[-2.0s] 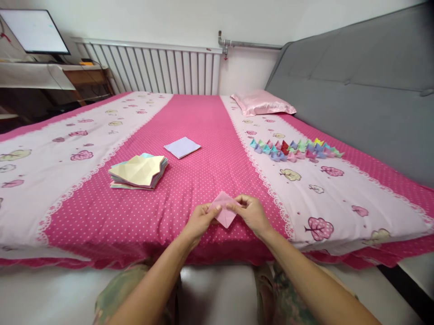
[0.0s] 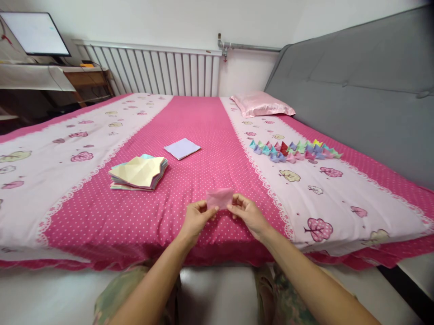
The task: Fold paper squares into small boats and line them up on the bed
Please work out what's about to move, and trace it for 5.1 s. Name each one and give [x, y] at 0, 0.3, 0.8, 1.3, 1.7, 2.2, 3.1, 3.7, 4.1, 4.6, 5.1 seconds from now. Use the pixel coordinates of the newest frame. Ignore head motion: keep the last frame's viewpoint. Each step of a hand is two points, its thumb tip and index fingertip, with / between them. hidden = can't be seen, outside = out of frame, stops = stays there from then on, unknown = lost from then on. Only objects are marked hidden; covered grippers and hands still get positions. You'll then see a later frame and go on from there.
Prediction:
pink folded origami paper: [220, 199] [226, 206] [227, 207] [225, 202] [226, 203] [227, 207] [228, 207] [225, 221] [235, 233] [220, 199] [218, 204]
left hand: [220, 207]/[219, 209] [216, 208]/[220, 206] [225, 211]/[226, 202] [220, 210]/[220, 196] [219, 211]/[222, 197] [223, 210]/[224, 203] [220, 204]/[225, 205] [224, 210]/[222, 213] [234, 233]/[227, 238] [222, 207]/[221, 199] [223, 208]/[226, 207]
right hand: [228, 205]/[228, 202] [227, 206]/[225, 200] [231, 206]/[230, 200] [239, 208]/[232, 192] [237, 204]/[232, 197] [230, 205]/[232, 206] [238, 195]/[237, 193] [231, 204]/[229, 201] [228, 206]/[228, 201] [227, 207]/[227, 202] [230, 208]/[224, 204]

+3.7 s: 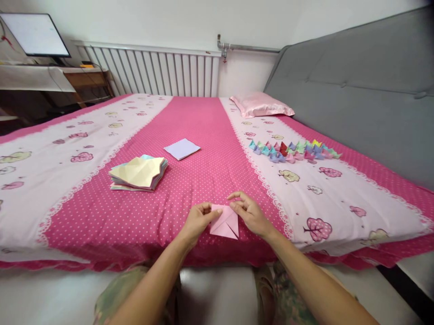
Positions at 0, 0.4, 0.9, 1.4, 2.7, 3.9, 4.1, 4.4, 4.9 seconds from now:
pink folded origami paper: [225, 221] [235, 233] [220, 199] [218, 204] [219, 202] [225, 205] [223, 207] [224, 211] [223, 214]
left hand: [224, 210]/[222, 214] [233, 232]/[227, 237] [222, 207]/[220, 199] [223, 208]/[226, 207] [227, 212]/[227, 208] [224, 210]/[220, 210] [223, 210]/[220, 209] [223, 210]/[216, 210] [221, 207]/[222, 210]
right hand: [231, 204]/[229, 201] [228, 206]/[228, 201] [227, 207]/[227, 202] [230, 208]/[224, 204] [228, 205]/[226, 205] [226, 208]/[223, 201] [226, 208]/[222, 202] [226, 207]/[222, 204] [225, 210]/[222, 210]

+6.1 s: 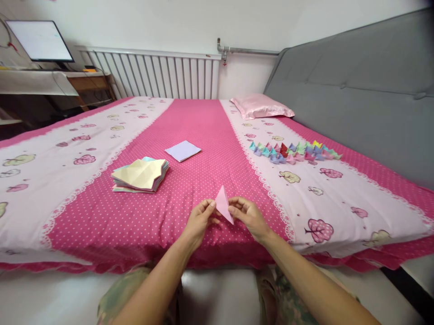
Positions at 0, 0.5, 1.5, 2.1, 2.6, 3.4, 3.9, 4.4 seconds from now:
pink folded origami paper: [223, 204] [226, 209] [231, 210] [221, 207] [224, 206] [231, 213] [229, 220] [218, 211]
left hand: [218, 202]/[219, 207] [221, 204]/[221, 210] [236, 219]/[235, 206] [222, 216]/[224, 207] [231, 215]/[234, 211] [237, 222]/[237, 224] [231, 215]/[234, 216] [219, 206]/[222, 210]
right hand: [228, 208]/[226, 204] [231, 205]/[226, 202] [235, 212]/[225, 204] [222, 222]/[214, 202] [227, 211]/[228, 186] [232, 201]/[233, 207] [229, 207]/[227, 210] [232, 212]/[223, 205]

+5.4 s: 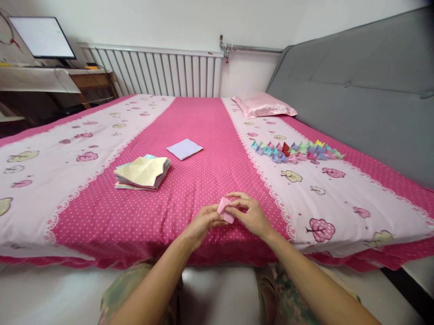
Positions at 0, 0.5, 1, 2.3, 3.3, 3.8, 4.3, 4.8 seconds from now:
left hand: [228, 216]/[233, 212] [228, 207]/[233, 213] [227, 208]/[223, 219] [226, 207]/[226, 219] [224, 208]/[222, 211] [227, 210]/[226, 218] [227, 209]/[226, 211] [226, 208]/[224, 209]
right hand: [227, 209]/[225, 209] [229, 206]/[230, 203] [228, 208]/[223, 207] [232, 201]/[231, 205] [231, 206]/[230, 208] [231, 205]/[229, 211] [230, 203]/[231, 200] [234, 203]/[236, 200]

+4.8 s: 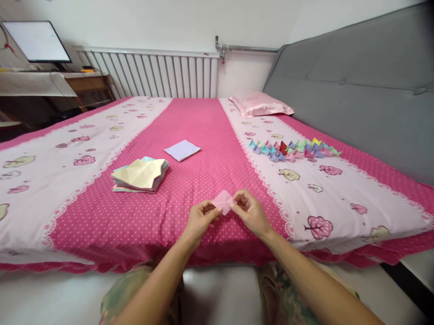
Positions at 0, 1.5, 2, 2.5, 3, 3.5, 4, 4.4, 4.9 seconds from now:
left hand: [224, 209]/[222, 210] [222, 210]/[220, 201] [221, 208]/[218, 198] [222, 209]/[220, 200] [219, 209]/[219, 203] [218, 210]/[219, 205] [218, 208]/[220, 206] [220, 207]/[222, 208] [227, 212]/[226, 217]
right hand: [231, 203]/[234, 201] [228, 208]/[228, 193] [230, 206]/[231, 197] [229, 205]/[229, 202] [229, 209]/[232, 198] [228, 208]/[226, 199] [228, 207]/[227, 205] [228, 208]/[228, 206] [228, 209]/[228, 209]

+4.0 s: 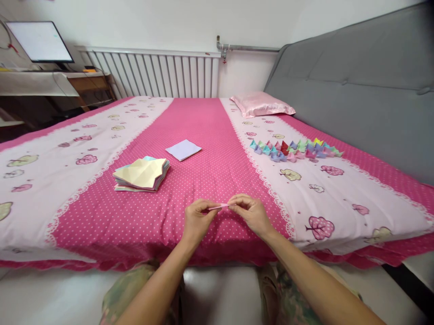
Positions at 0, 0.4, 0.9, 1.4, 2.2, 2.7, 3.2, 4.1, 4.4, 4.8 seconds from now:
pink folded origami paper: [222, 206] [224, 207] [224, 206] [226, 209] [224, 208] [224, 210] [228, 212] [221, 206] [220, 207] [226, 209]
left hand: [219, 207]/[221, 206] [221, 207]/[223, 207] [228, 211]/[227, 216] [227, 212]/[226, 220] [223, 204]/[224, 210] [224, 206]/[226, 212] [226, 208]/[230, 211] [222, 208]/[226, 203] [227, 212]/[227, 204] [232, 214]/[230, 215]
right hand: [229, 207]/[228, 204] [229, 207]/[229, 206] [229, 208]/[229, 208] [228, 208]/[229, 211] [227, 208]/[224, 206] [227, 208]/[223, 205] [228, 213]/[222, 201] [229, 215]/[218, 201] [227, 210]/[219, 205] [229, 206]/[227, 205]

